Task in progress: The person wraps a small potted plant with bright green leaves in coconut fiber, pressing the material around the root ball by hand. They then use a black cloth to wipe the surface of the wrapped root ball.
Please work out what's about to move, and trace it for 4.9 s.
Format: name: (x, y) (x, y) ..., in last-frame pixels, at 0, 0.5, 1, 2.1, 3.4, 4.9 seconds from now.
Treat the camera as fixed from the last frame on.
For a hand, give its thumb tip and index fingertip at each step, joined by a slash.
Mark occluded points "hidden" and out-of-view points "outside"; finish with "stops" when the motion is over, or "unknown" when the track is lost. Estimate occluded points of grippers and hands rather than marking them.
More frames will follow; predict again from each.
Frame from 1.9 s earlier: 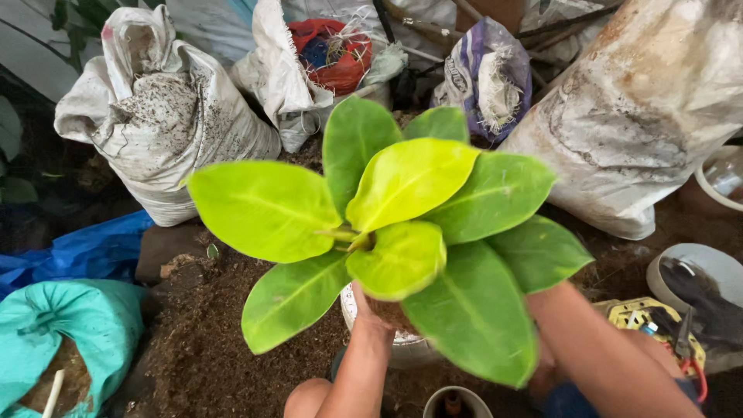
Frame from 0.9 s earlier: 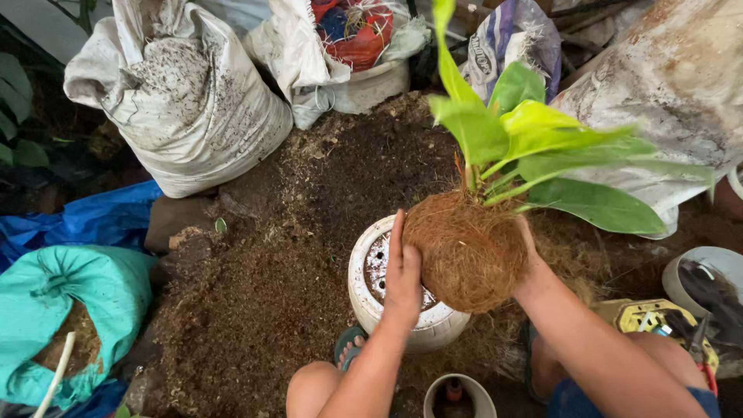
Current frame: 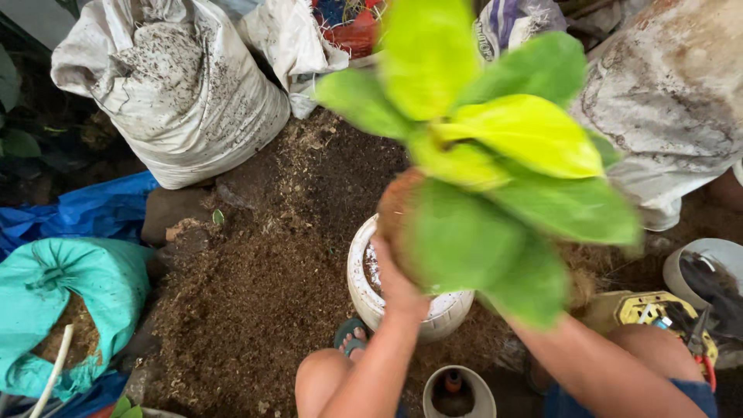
green leafy plant with coconut fiber root ball: (447, 186) (449, 194) (451, 198) (420, 235) (411, 203) (463, 215)
left hand: (373, 235)/(397, 211) (386, 226)/(386, 205) (409, 230)/(410, 210) (381, 232)/(417, 219) (370, 242)/(390, 218) (390, 235)/(402, 229)
right hand: (509, 211)/(480, 180) (493, 202)/(461, 189) (489, 206)/(456, 202) (481, 211)/(477, 185) (509, 194)/(477, 170) (507, 208)/(471, 199)

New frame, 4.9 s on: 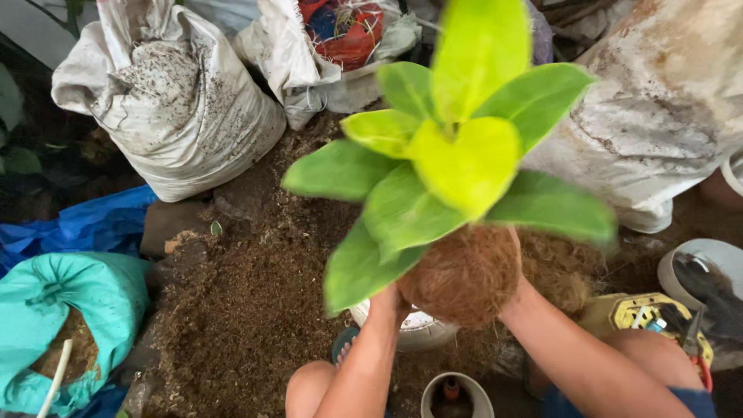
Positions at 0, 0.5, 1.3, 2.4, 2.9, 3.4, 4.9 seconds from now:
green leafy plant with coconut fiber root ball: (455, 221) (408, 206) (450, 212) (435, 220) (442, 229) (468, 232) (453, 211)
left hand: (383, 241)/(395, 235) (349, 245)/(383, 218) (348, 242)/(397, 218) (345, 243)/(385, 214) (353, 235)/(398, 213) (386, 250)/(375, 205) (348, 236)/(353, 204)
right hand: (497, 213)/(461, 205) (502, 226)/(476, 178) (503, 219)/(460, 207) (507, 211)/(474, 177) (498, 220)/(467, 206) (494, 208)/(457, 193) (494, 227)/(457, 210)

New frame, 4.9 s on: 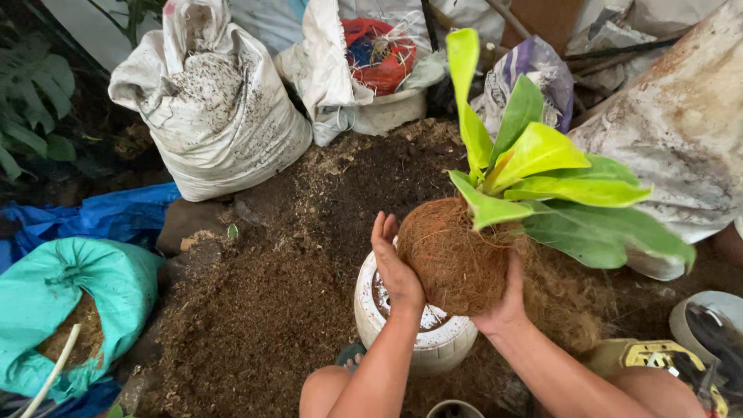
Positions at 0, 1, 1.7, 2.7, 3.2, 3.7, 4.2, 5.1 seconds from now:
green leafy plant with coconut fiber root ball: (476, 226) (429, 264) (442, 233) (487, 232) (460, 255) (445, 209) (430, 246) (415, 248)
left hand: (375, 239)/(379, 210) (399, 246)/(446, 231) (387, 233)/(427, 220) (396, 248)/(437, 230) (396, 249)/(443, 237) (373, 248)/(408, 219) (371, 256)/(413, 233) (367, 270)/(397, 241)
right hand: (515, 246)/(478, 228) (524, 233)/(488, 222) (523, 227)/(486, 221) (515, 235)/(481, 228) (523, 207)/(487, 197) (499, 244)/(502, 213) (501, 237)/(492, 213) (531, 236)/(491, 200)

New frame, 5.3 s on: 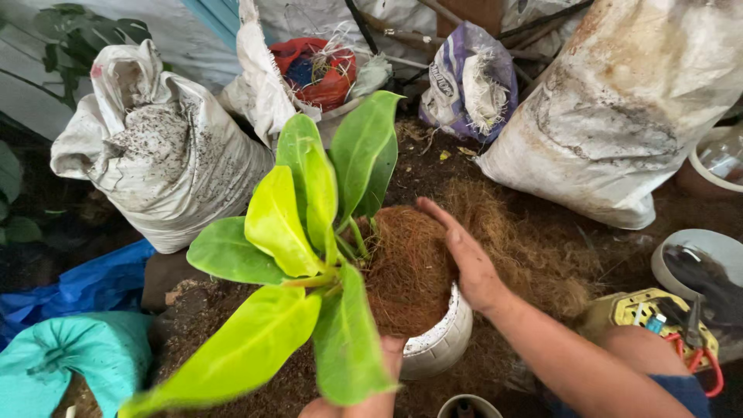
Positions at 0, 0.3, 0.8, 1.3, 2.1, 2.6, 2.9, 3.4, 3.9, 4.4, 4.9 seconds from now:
green leafy plant with coconut fiber root ball: (371, 269) (395, 295) (385, 297) (416, 264) (447, 264) (459, 250) (464, 244) (464, 238) (405, 245) (443, 228) (390, 238)
left hand: (333, 294)/(364, 260) (350, 284)/(382, 257) (348, 287)/(378, 258) (337, 286)/(359, 250) (353, 281)/(376, 253) (336, 263)/(381, 233) (354, 264)/(377, 238) (343, 258)/(379, 237) (354, 280)/(377, 254) (335, 287)/(367, 267) (344, 265)/(372, 240)
right hand: (452, 229)/(428, 202) (450, 237)/(433, 218) (435, 239)/(421, 220) (457, 238)/(434, 228) (461, 244)/(430, 232) (483, 209)/(447, 202) (479, 214)/(443, 209) (481, 203)/(441, 203) (469, 209)/(430, 215) (492, 208)/(446, 202) (462, 234)/(423, 220)

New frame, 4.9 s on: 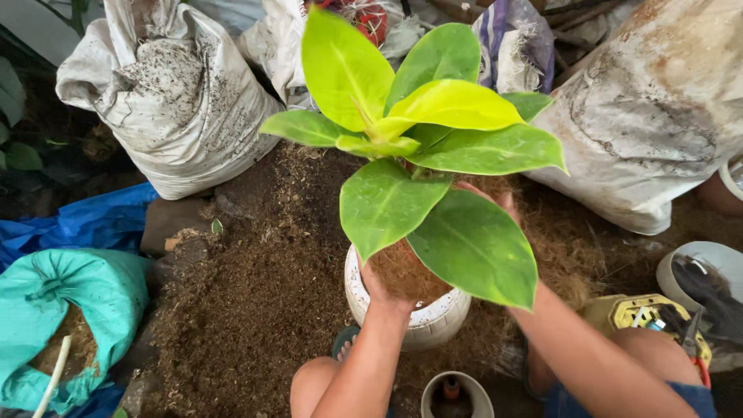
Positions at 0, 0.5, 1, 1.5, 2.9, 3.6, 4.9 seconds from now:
green leafy plant with coconut fiber root ball: (418, 203) (439, 209) (454, 235) (422, 249) (406, 230) (407, 219) (473, 210)
left hand: (364, 225)/(397, 203) (367, 252)/(399, 219) (386, 241)/(416, 223) (365, 240)/(396, 216) (370, 245)/(403, 218) (371, 246)/(398, 221) (354, 213)/(392, 203)
right hand: (501, 207)/(456, 189) (500, 207)/(454, 200) (509, 176)/(461, 174) (507, 193)/(463, 191) (506, 219)/(465, 190) (477, 221)/(471, 175) (491, 197)/(452, 195)

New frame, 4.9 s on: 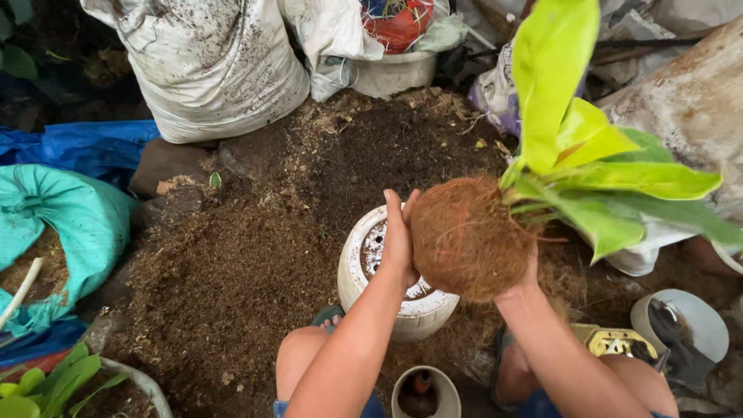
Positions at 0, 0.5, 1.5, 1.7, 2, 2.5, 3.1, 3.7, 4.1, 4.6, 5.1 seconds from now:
green leafy plant with coconut fiber root ball: (505, 215) (511, 198) (423, 219) (413, 215) (427, 210) (437, 199) (465, 194) (480, 210) (488, 212) (514, 219) (488, 222)
left hand: (386, 193)/(420, 193) (378, 219)/(414, 199) (401, 224)/(448, 211) (383, 218)/(427, 204) (384, 221)/(428, 208) (390, 221)/(426, 200) (380, 235)/(419, 211) (374, 221)/(417, 198) (383, 222)/(429, 207) (435, 263)/(410, 205) (401, 231)/(441, 217)
right hand: (527, 206)/(488, 196) (532, 204)/(487, 188) (501, 238)/(470, 221) (506, 227)/(483, 209) (528, 215)/(487, 197) (530, 222)/(490, 203) (505, 216)/(472, 198) (498, 227)/(498, 196) (481, 236)/(502, 195) (507, 215)/(500, 187) (476, 235)/(492, 185)

